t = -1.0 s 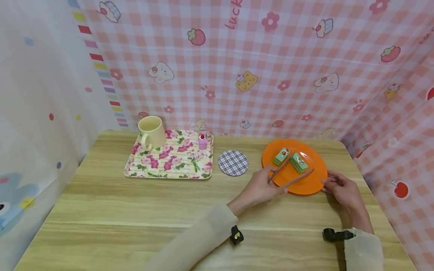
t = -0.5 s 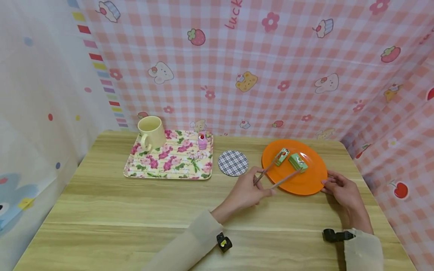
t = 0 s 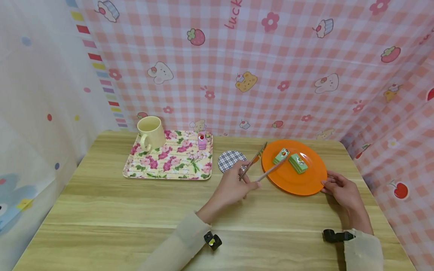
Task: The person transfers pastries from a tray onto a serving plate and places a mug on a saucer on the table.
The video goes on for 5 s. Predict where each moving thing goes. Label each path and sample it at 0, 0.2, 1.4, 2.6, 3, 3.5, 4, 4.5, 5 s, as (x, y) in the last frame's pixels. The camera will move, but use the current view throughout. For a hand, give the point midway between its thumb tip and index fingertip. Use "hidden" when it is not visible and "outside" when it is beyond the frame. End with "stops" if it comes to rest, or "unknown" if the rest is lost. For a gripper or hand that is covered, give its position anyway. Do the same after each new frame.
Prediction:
metal tongs: (249, 178) (242, 177) (215, 164) (196, 159) (192, 161) (191, 163) stops
left hand: (254, 172) (248, 168) (222, 153) (201, 148) (198, 150) (196, 154) (194, 155) stops

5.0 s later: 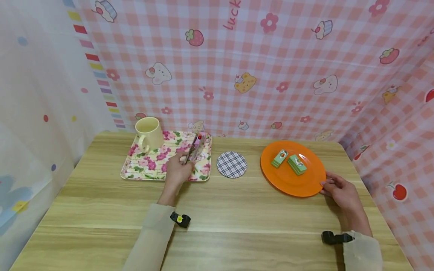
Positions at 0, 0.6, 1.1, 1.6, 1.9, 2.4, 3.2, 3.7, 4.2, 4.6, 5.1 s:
metal tongs: (187, 164) (189, 164) (194, 162) (203, 163) (207, 164) (214, 170) (224, 174) (233, 179) (248, 182) (255, 186) (263, 186)
pink cake slice: (199, 141) (203, 139) (211, 138) (222, 138) (229, 139) (238, 142) (250, 150) (260, 156) (276, 162) (283, 166) (285, 169)
left hand: (193, 158) (195, 155) (201, 155) (209, 157) (215, 159) (222, 163) (232, 168) (240, 174) (254, 179) (262, 181) (267, 181)

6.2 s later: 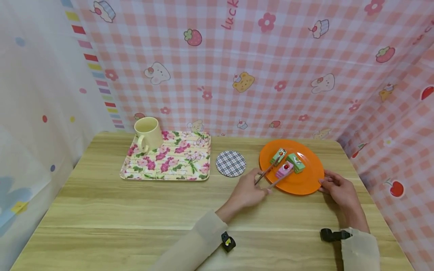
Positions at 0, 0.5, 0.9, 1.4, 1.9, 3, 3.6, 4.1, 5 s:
metal tongs: (260, 186) (251, 190) (241, 188) (226, 184) (209, 181) (172, 180) (159, 184) stops
left hand: (265, 181) (257, 182) (246, 180) (232, 176) (216, 170) (178, 168) (164, 172) (161, 176) (159, 176)

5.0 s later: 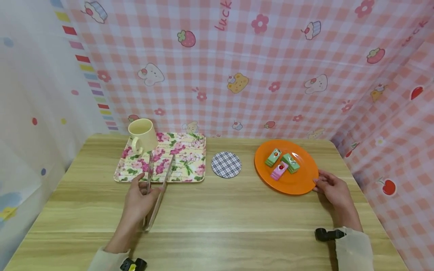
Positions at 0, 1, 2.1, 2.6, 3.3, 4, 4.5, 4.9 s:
pale yellow mug: (143, 135) (143, 135) (143, 135) (143, 135) (143, 135) (144, 132) (152, 129) (158, 126)
left hand: (154, 178) (135, 156) (140, 141) (142, 140) (140, 140) (139, 138) (145, 136) (150, 134)
right hand: (310, 173) (306, 165) (275, 158) (259, 162) (246, 165) (236, 164) (231, 163) (230, 163)

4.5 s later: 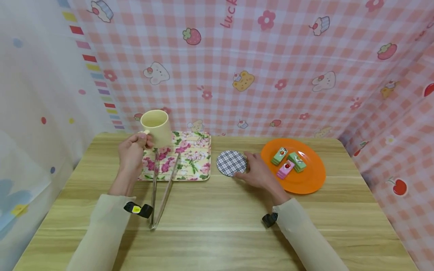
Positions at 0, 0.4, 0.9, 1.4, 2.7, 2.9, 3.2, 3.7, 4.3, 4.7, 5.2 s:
pale yellow mug: (157, 128) (163, 125) (175, 129) (187, 134) (215, 143) (220, 144) (225, 145) (233, 150) stops
left hand: (151, 135) (156, 133) (167, 137) (178, 142) (205, 150) (209, 152) (215, 153) (224, 158) (225, 159) (219, 160) (197, 159)

